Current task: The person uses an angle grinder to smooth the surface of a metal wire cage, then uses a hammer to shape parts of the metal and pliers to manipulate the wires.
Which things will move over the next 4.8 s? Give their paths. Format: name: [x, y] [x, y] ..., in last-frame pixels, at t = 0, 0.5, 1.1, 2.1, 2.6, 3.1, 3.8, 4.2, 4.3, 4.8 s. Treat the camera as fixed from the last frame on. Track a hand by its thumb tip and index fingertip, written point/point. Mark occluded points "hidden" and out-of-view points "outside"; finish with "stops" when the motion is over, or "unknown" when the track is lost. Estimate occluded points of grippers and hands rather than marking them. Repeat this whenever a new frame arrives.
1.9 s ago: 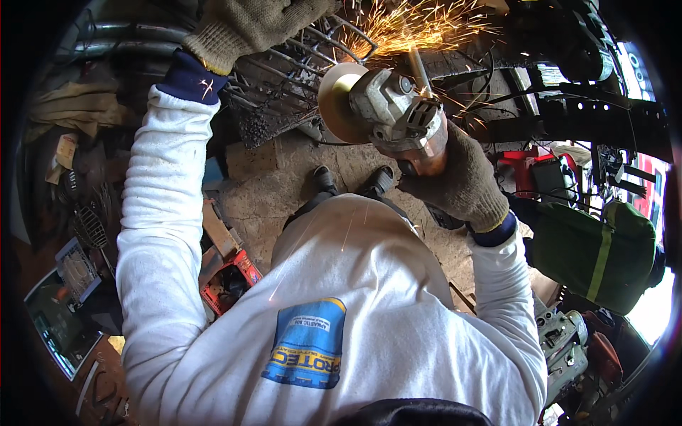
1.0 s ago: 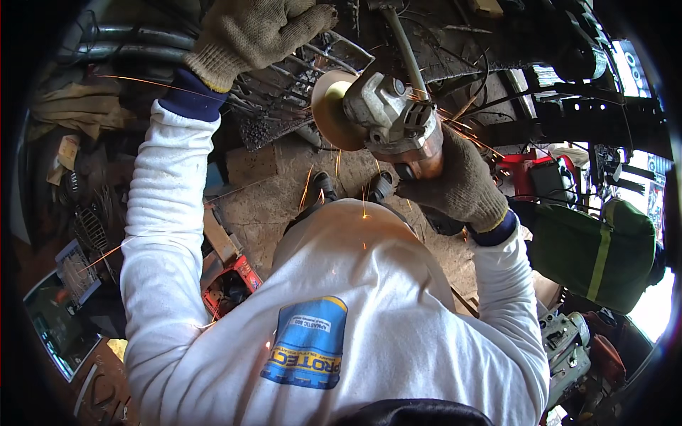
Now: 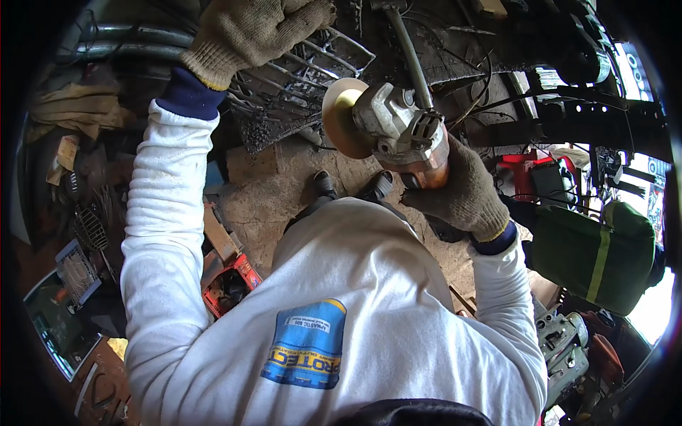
left hand: [338, 5]/[276, 23] [341, 7]/[283, 23] [341, 13]/[283, 26] [329, 7]/[267, 26] [332, 7]/[272, 24] [336, 11]/[274, 29] [329, 6]/[272, 25] [334, 8]/[274, 26] [336, 9]/[274, 26] [332, 20]/[301, 23]
right hand: [406, 199]/[416, 132] [408, 194]/[416, 128] [406, 196]/[407, 133] [408, 204]/[414, 140] [401, 197]/[412, 132] [397, 194]/[402, 132] [404, 202]/[416, 139] [400, 200]/[412, 133] [399, 198]/[413, 131] [396, 194]/[403, 131]

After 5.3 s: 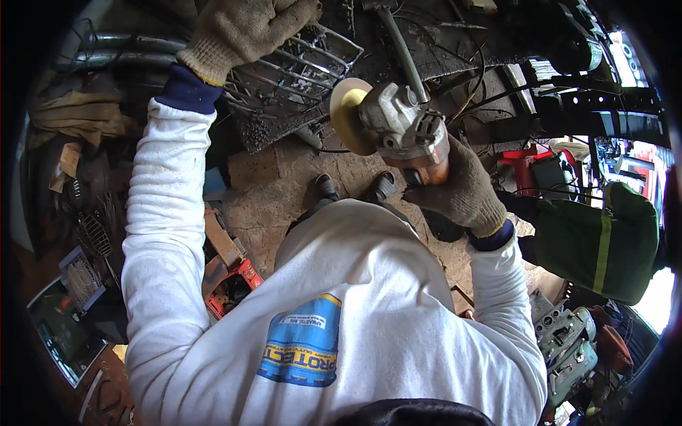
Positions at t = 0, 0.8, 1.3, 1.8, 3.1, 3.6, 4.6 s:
orange and gray angle grinder: [403, 129] [406, 140] [397, 135] [388, 133] [388, 130] [398, 141] [389, 134]
metal wire cage: [288, 68] [284, 73] [291, 77] [298, 77] [300, 85] stops
left hand: [324, 0]/[262, 21] [325, 0]/[307, 12] [339, 8]/[317, 14] [333, 13]/[308, 30] [342, 22]/[303, 34] [334, 26]/[313, 31] [346, 21]/[315, 34]
right hand: [405, 196]/[417, 132] [407, 203]/[420, 151] [393, 196]/[409, 141] [392, 196]/[403, 141] [397, 198]/[397, 143] [400, 196]/[411, 148] [394, 192]/[407, 137]

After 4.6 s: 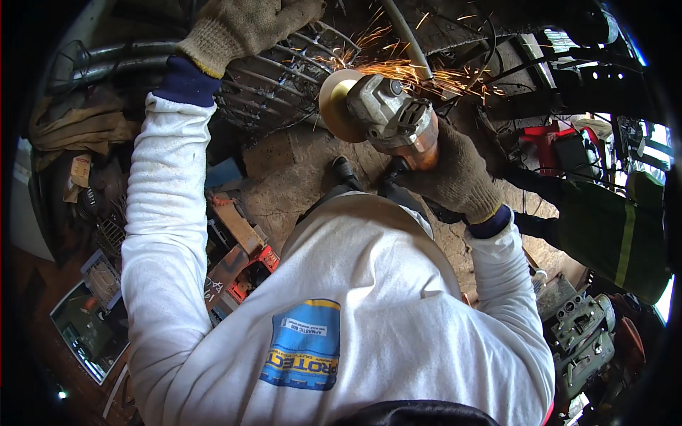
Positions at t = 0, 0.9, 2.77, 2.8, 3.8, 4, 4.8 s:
orange and gray angle grinder: [391, 117] [388, 119] [376, 114] [376, 113] [371, 110] [365, 108] [372, 111]
metal wire cage: [281, 75] [279, 76] [257, 67] [257, 66] [252, 66] stops
left hand: outside/[292, 19] [311, 7]/[275, 25] [247, 1]/outside [247, 1]/outside [237, 4]/outside [240, 4]/outside outside
right hand: [399, 180]/[411, 119] [396, 185]/[405, 121] [368, 170]/[399, 116] [368, 171]/[398, 117] [367, 163]/[392, 115] [362, 166]/[386, 115] [371, 164]/[394, 119]

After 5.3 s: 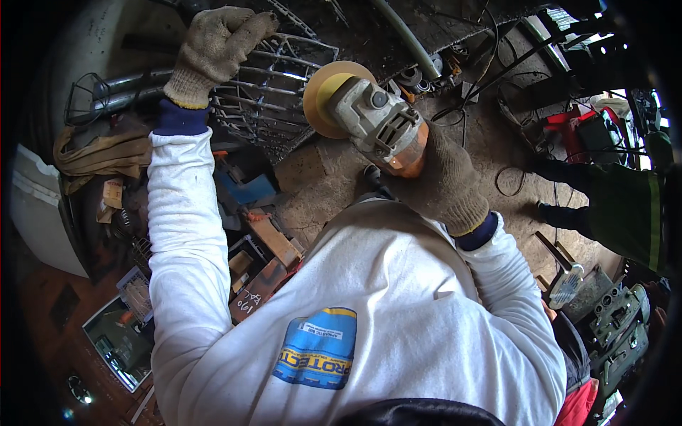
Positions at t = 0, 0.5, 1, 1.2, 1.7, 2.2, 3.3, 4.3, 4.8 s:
orange and gray angle grinder: [378, 120] [407, 123] [482, 126] [490, 133] [489, 137] [486, 135] [486, 140] [499, 76] outside
metal wire cage: [267, 91] [281, 75] [291, 75] [290, 80] [249, 82] [245, 97] [248, 94] [251, 82] [244, 87]
left hand: [253, 31]/[271, 17] [272, 24]/[282, 15] [298, 23]/[300, 12] [300, 24]/[295, 15] [215, 27]/[218, 27] [222, 39]/[225, 47] [165, 73]/[180, 76] [174, 59]/[190, 61] [177, 65]/[191, 72]
right hand: [382, 180]/[407, 122] [404, 184]/[423, 133] [460, 167]/[471, 129] [469, 170]/[480, 135] [473, 171]/[481, 139] [471, 170]/[479, 139] [475, 170]/[482, 141] [511, 89]/[481, 64] outside

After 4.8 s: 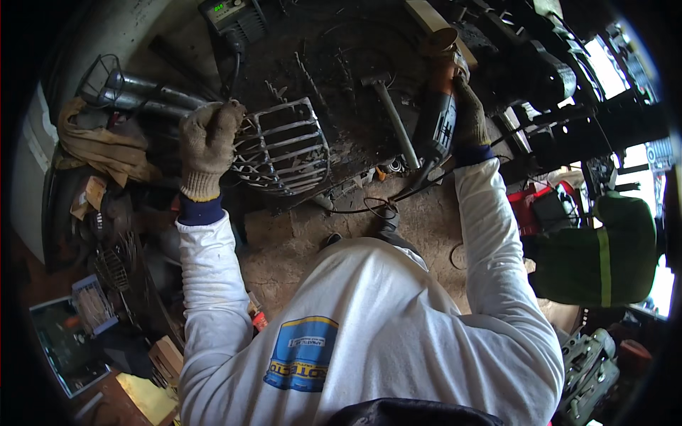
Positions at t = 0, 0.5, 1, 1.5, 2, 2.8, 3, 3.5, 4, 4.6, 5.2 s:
orange and gray angle grinder: [441, 91] [414, 56] [408, 54] [411, 55] [418, 54] [414, 56] [405, 53] [410, 55] [408, 54] [414, 56] [427, 65]
metal wire cage: [279, 147] [292, 135] [295, 132] [286, 135] [289, 134] [293, 135] [295, 134] [289, 130] [285, 131] [275, 144] [276, 160]
left hand: [234, 105]/[237, 114] [259, 84]/[250, 94] [261, 80]/[253, 91] [243, 88]/[238, 101] [247, 87]/[243, 97] [256, 90]/[246, 103] [261, 85]/[249, 101] [254, 81]/[247, 95] [247, 83]/[244, 95] [223, 103]/[229, 108] [233, 142]/[221, 137]
right hand: [462, 78]/[439, 77] [417, 44]/[406, 46] [411, 37]/[398, 40] [415, 40]/[402, 41] [418, 41]/[407, 44] [413, 42]/[403, 46] [402, 42]/[394, 48] [412, 45]/[405, 55] [410, 53]/[415, 51] [438, 61]/[451, 63] [400, 166]/[400, 148]

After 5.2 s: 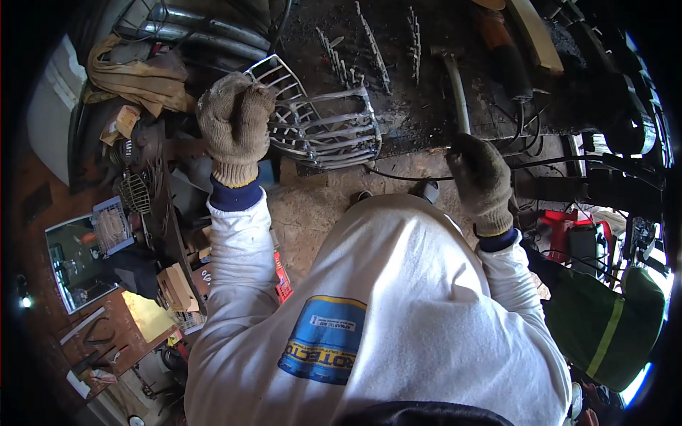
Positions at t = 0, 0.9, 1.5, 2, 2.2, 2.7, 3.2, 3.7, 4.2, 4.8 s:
metal wire cage: [314, 119] [348, 116] [329, 94] [326, 100] [320, 98] [322, 98] [344, 97] [349, 98] [310, 100] [302, 106]
left hand: [265, 93]/[253, 84] [313, 80]/[302, 73] [265, 16]/[264, 34] [257, 35]/[260, 44] [258, 36]/[259, 40] [267, 29]/[271, 44] [326, 24]/[295, 52] [349, 32]/[310, 47] [257, 34]/[260, 44] [237, 46]/[244, 53]
right hand: [456, 157]/[460, 137] [432, 169]/[435, 149] [418, 192]/[417, 151] [390, 196]/[380, 178] [388, 199]/[380, 167] [397, 184]/[384, 159] [411, 187]/[406, 163] [411, 188]/[407, 167] [408, 186]/[402, 166] [403, 183]/[398, 165]

